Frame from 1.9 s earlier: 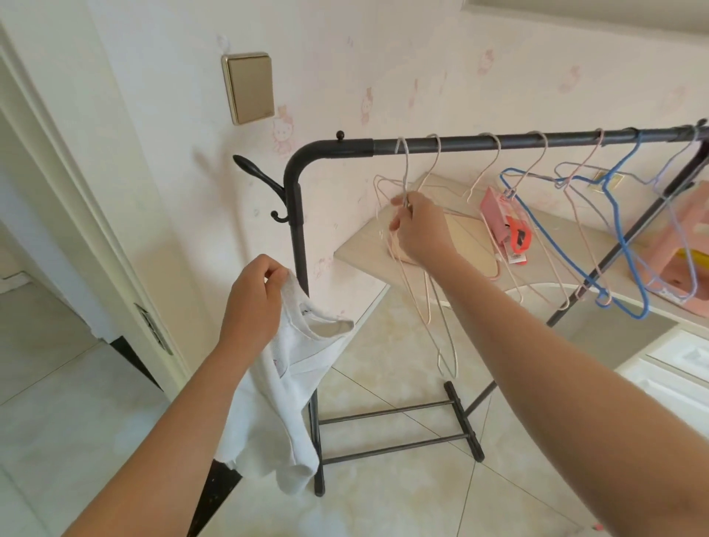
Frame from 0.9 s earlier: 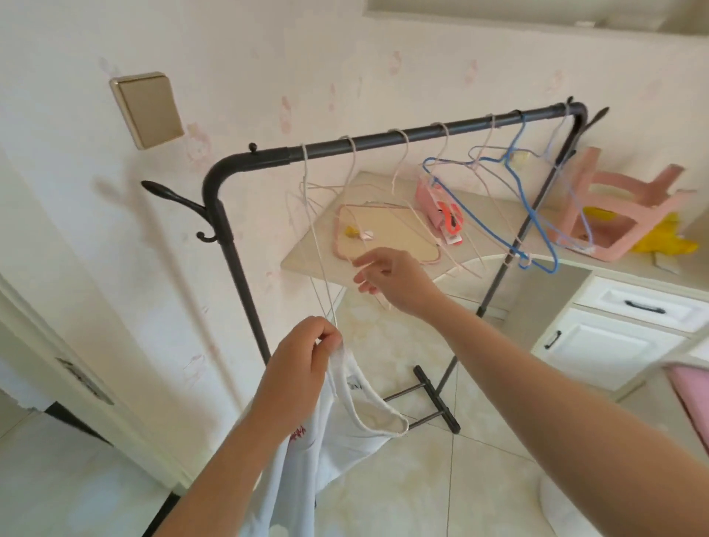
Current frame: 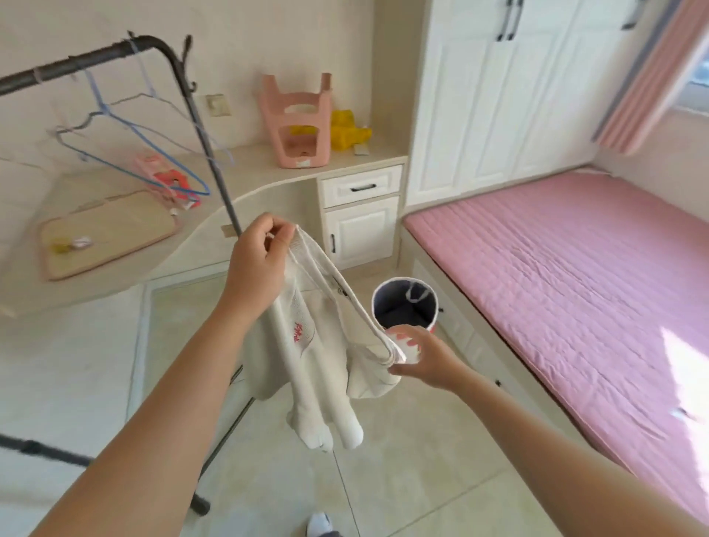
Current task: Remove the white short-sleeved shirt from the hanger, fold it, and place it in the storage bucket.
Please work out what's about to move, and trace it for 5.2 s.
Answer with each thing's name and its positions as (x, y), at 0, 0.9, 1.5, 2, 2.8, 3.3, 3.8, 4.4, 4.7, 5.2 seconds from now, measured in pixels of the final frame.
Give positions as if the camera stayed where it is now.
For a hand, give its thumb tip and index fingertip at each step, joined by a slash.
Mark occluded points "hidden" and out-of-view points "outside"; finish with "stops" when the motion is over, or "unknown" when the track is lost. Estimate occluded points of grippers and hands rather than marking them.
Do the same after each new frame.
white short-sleeved shirt: (316, 343) (576, 326) (635, 338) (660, 301) (645, 330) (637, 334) (635, 335) (642, 331) (639, 341) (625, 353)
left hand: (288, 226)/(293, 237) (525, 272)/(528, 259) (605, 220)/(612, 231) (643, 212)/(662, 214) (660, 269)/(655, 263) (558, 336)/(576, 328) (536, 325)/(553, 329) (529, 300)/(539, 304) (518, 310)/(529, 314) (503, 323)/(514, 328)
right hand: (389, 372)/(387, 335) outside outside outside outside (616, 382)/(633, 382) (645, 424)/(654, 414) (691, 436)/(685, 427) (703, 463)/(703, 446) (681, 471)/(675, 468)

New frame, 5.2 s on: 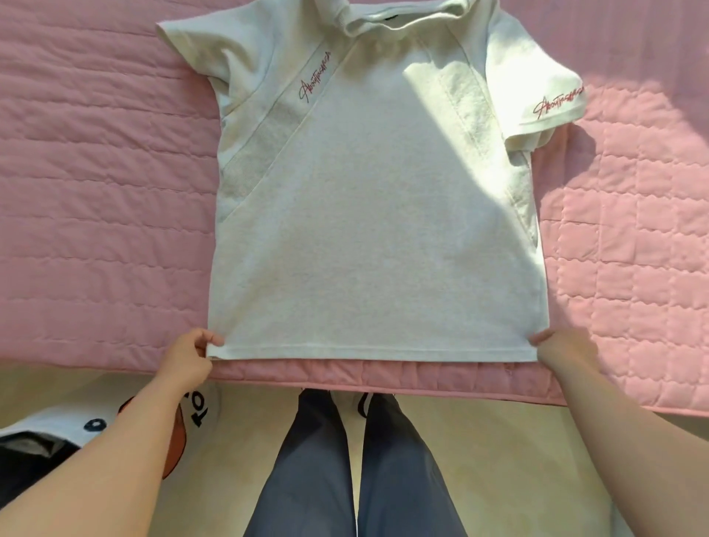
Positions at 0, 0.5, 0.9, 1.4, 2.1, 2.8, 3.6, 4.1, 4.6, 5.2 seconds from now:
white short-sleeved shirt: (377, 188) (377, 199) (377, 199) (379, 184) (377, 160) (350, 154) (334, 146) (346, 155) (326, 145) (394, 168)
left hand: (195, 365)/(220, 349) (270, 283)/(270, 256) (303, 216)/(295, 163) (319, 201)/(303, 127) (319, 199)/(304, 125) (171, 7)/(167, 8) (176, 35)/(169, 42) (179, 86)/(180, 81) (182, 70)/(182, 65) (309, 254)/(304, 206)
right hand: (546, 345)/(535, 335) (500, 266)/(495, 251) (491, 143)/(492, 113) (465, 87)/(459, 65) (346, 34)/outside (306, 41)/outside (285, 94)/(289, 59) (285, 97)/(289, 60) (171, 110)/(198, 58) (376, 67)/(354, 80)

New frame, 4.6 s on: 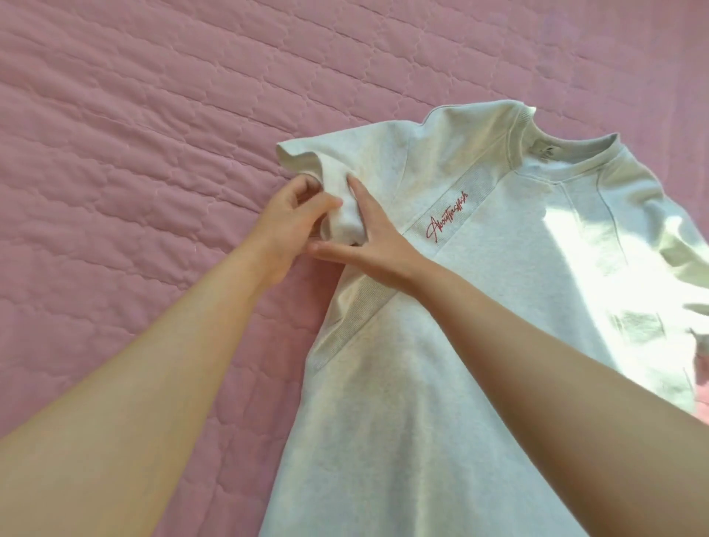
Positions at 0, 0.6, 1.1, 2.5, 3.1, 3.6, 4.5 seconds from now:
white short-sleeved shirt: (487, 327) (558, 368) (558, 371) (575, 365) (541, 336) (537, 335) (560, 351)
left hand: (336, 199)/(338, 195) (431, 462)/(439, 394) (393, 498)/(420, 429) (492, 482)/(473, 397) (485, 367)/(502, 265) (493, 370)/(526, 283) (583, 325)/(578, 268)
right hand: (311, 246)/(348, 181) (558, 245)/(515, 243) (491, 323)/(487, 320) (525, 356)/(509, 357) (587, 260)/(593, 240) (591, 253)/(593, 231) outside

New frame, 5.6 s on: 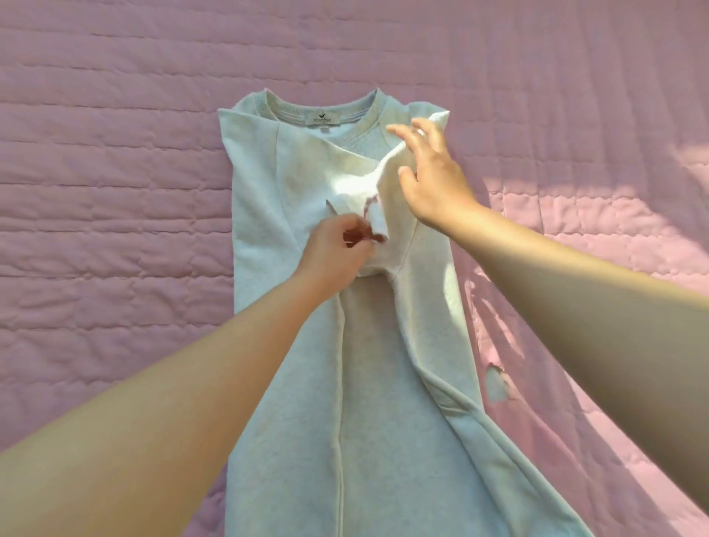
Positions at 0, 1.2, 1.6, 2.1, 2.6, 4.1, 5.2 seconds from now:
white short-sleeved shirt: (354, 310) (356, 309) (351, 312) (348, 318) (356, 317) (348, 335) (341, 337)
left hand: (370, 243)/(379, 237) (314, 206)/(281, 161) (347, 241)/(327, 243) (349, 261)/(337, 265) (404, 369)/(376, 356) outside (217, 517)/(286, 476)
right hand: (410, 166)/(390, 129) (389, 208)/(398, 155) (396, 241)/(410, 199) (393, 382)/(407, 366) (459, 484)/(458, 469) (424, 526)/outside (483, 493)/(419, 453)

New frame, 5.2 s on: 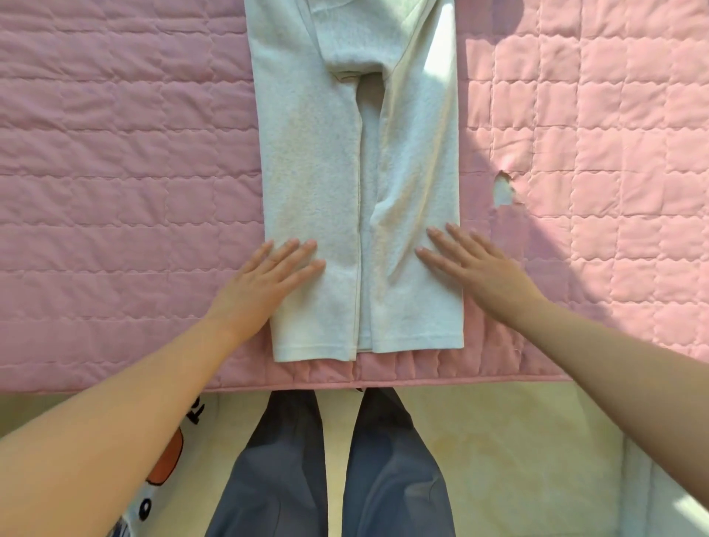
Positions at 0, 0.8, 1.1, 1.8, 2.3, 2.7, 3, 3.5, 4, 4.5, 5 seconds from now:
white short-sleeved shirt: (360, 138) (358, 157) (364, 120) (359, 103) (360, 108) (359, 113) (360, 105) (362, 155) (364, 128) (360, 121) (360, 121)
left hand: (262, 286)/(315, 254) (256, 296)/(317, 274) (292, 207)/(295, 239) (289, 216)/(283, 220) (237, 227)/(240, 184) (271, 191)/(316, 171) (275, 181)/(311, 169) (270, 246)/(283, 238) (259, 116)/(257, 129) (282, 87)/(253, 48) (317, 145)/(289, 91)
right hand: (479, 271)/(427, 243) (457, 283)/(396, 261) (440, 221)/(438, 225) (449, 210)/(448, 225) (480, 224)/(476, 179) (435, 186)/(401, 160) (428, 186)/(407, 157) (463, 248)/(457, 236) (451, 101)/(450, 120) (412, 84)/(433, 35) (402, 109)/(449, 62)

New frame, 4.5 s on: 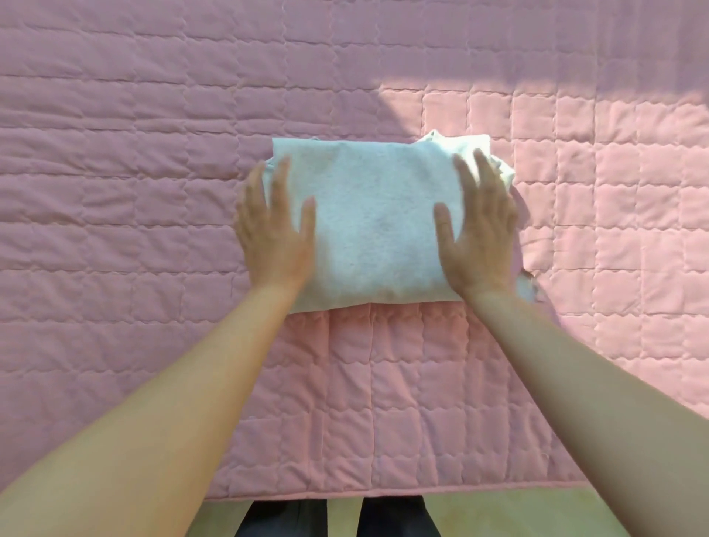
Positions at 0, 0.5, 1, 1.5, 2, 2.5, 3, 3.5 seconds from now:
white short-sleeved shirt: (385, 221) (385, 221) (384, 223) (281, 373) outside outside outside outside
left hand: (310, 197)/(282, 161) (340, 244)/(313, 192) (285, 216)/(286, 222) (146, 420)/(172, 413) outside outside outside outside
right hand: (441, 201)/(462, 158) (425, 211)/(472, 169) (467, 212)/(474, 212) (370, 325)/(375, 326) outside outside outside (30, 528)/(54, 499)

